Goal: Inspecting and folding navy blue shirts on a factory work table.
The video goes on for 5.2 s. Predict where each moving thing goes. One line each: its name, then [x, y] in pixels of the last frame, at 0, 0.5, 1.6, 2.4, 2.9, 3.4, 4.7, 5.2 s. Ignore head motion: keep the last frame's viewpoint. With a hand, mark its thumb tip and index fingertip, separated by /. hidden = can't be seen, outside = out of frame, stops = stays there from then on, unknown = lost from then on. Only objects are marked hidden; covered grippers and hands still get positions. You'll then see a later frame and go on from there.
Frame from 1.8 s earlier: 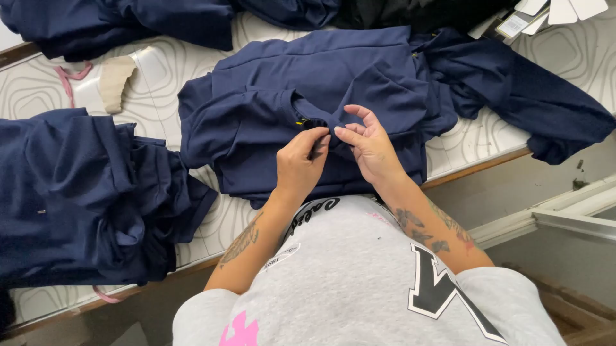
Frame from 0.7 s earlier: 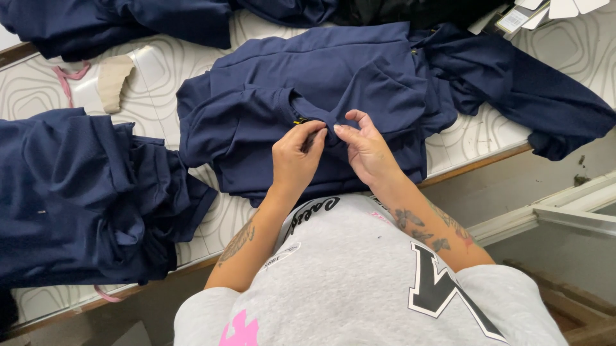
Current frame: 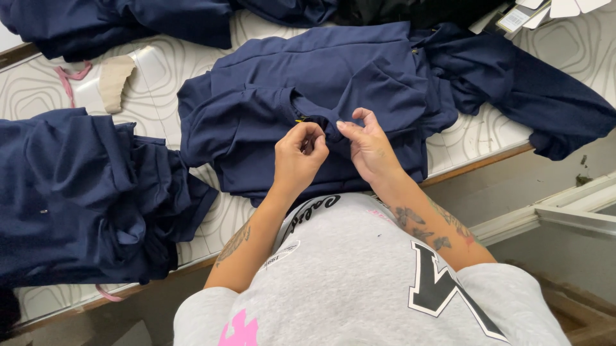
small black thread snips: [307, 145] [323, 148] [322, 147] [321, 134] [326, 133] [325, 134] [321, 151] [317, 147]
left hand: [320, 137]/[321, 135] [325, 131]/[327, 130] [324, 131]/[328, 131] [324, 136]/[325, 122] [325, 137]/[325, 128] stops

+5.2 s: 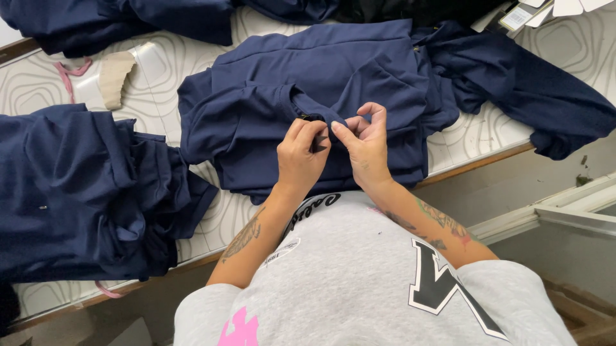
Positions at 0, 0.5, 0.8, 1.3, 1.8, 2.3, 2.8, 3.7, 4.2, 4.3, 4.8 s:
small black thread snips: [317, 145] [308, 148] [310, 151] [313, 155] [316, 158] [320, 150] [314, 146] [303, 138] [322, 139] [327, 143] [361, 201]
left hand: [321, 129]/[325, 127] [328, 135]/[331, 137] [317, 120]/[322, 112] [333, 132]/[334, 113] [340, 153]/[341, 146] [334, 139]/[334, 138] [331, 141]/[330, 136] [321, 129]/[322, 126] [336, 128]/[334, 124] [338, 130]/[341, 130] [382, 202]/[378, 204]
right hand: [335, 123]/[360, 114] [345, 118]/[355, 113] [342, 126]/[349, 115] [348, 129]/[350, 119] [349, 125]/[349, 118] [346, 131]/[353, 117] [334, 128]/[352, 105] [345, 115]/[350, 101] [340, 120]/[349, 108] [341, 118]/[348, 107] [353, 102]/[357, 96]

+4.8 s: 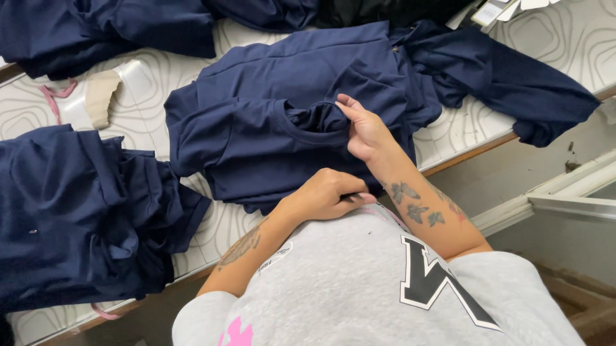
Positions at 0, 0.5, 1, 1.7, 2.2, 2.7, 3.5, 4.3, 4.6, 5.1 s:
small black thread snips: [350, 198] hidden hidden [292, 147] [296, 146] [294, 146] [298, 145] [308, 136] stops
left hand: [371, 197]/[368, 200] [307, 118]/[311, 113] [293, 118]/[298, 120] [308, 132]/[311, 128] [307, 133]/[309, 132] [308, 140]/[310, 140] [301, 133]/[306, 132] [311, 140]/[309, 130] [309, 140]/[309, 132] [307, 136]/[310, 131]
right hand: [336, 103]/[341, 97] [333, 118]/[331, 103] [335, 132]/[337, 104] [332, 129]/[334, 106] [323, 134]/[322, 103] [329, 129]/[332, 103] [321, 133]/[326, 102] [328, 125]/[335, 104] stops

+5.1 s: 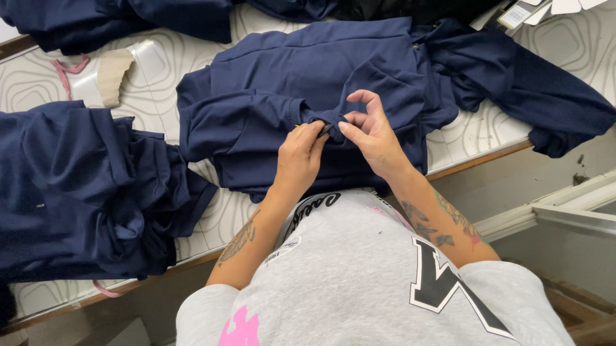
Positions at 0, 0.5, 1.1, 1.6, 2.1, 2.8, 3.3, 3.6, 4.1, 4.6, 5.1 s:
navy blue T-shirt: [322, 146] [319, 147] [318, 122] [339, 88] [35, 88] [7, 248] outside [20, 226] outside [6, 220] outside
small black thread snips: [323, 131] hidden hidden [147, 117] [36, 175] outside outside outside outside outside outside
left hand: [325, 133]/[328, 128] [301, 126]/[291, 96] [248, 147]/[229, 140] [179, 105]/[180, 116] outside outside outside outside outside outside outside
right hand: [343, 125]/[351, 101] [345, 135]/[352, 88] [401, 150]/[415, 147] unknown

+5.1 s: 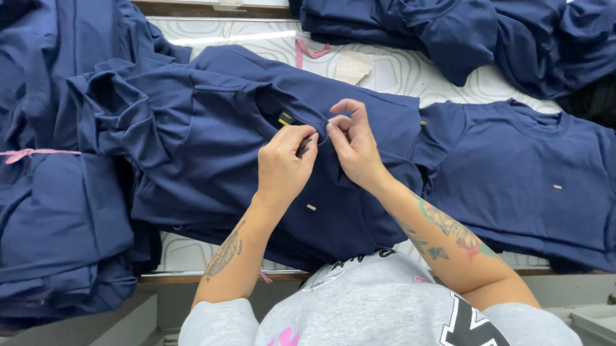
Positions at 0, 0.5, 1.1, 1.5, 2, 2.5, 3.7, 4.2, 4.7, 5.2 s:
left hand: [315, 134]/[314, 133] [312, 135]/[316, 132] [317, 132]/[319, 131] [318, 141]/[320, 139] [313, 132]/[316, 132] [310, 136]/[312, 133] [308, 130]/[314, 128] [317, 139]/[318, 138] [306, 140]/[309, 135] [213, 117]/[213, 95]
right hand: [334, 126]/[337, 111] [335, 125]/[339, 107] [333, 127]/[338, 114] [335, 125]/[340, 110] [328, 129]/[327, 120] [331, 127]/[323, 115] [324, 139]/[323, 128] [324, 142]/[325, 132] [327, 136]/[330, 122] [420, 162]/[420, 160]

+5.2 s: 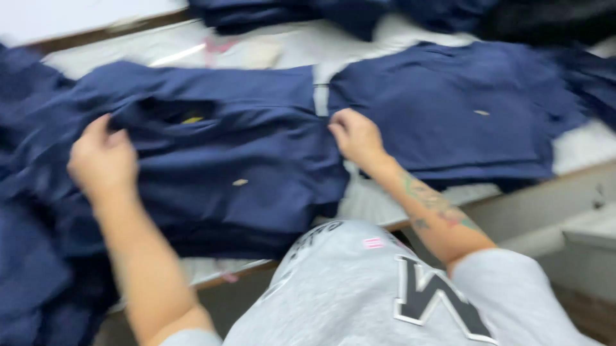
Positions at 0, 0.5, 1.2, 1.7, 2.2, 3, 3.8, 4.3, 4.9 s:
navy blue T-shirt: [212, 178] [237, 184] stops
navy blue T-shirt: [452, 113] [440, 119] [447, 122] [452, 119] [476, 120] [477, 145] [484, 142] [492, 139] [479, 141]
small black thread snips: hidden hidden [424, 62] [437, 56] [456, 81] [491, 124] [519, 134] [534, 110] [515, 119]
left hand: [114, 137]/[107, 116] [389, 64]/[387, 52] [432, 54]/[424, 49] [439, 53]/[440, 40] [508, 85]/[509, 91] [510, 126]/[511, 122] [517, 123]/[534, 114] [552, 98]/[548, 95] [531, 108]/[530, 110]
right hand: [333, 126]/[333, 124] [501, 22]/[511, 27] [497, 43]/[491, 44] [502, 46]/[497, 37] [536, 70]/[530, 61] [534, 122]/[528, 117] [536, 132]/[522, 116] [536, 100]/[523, 99] [524, 107]/[518, 112]

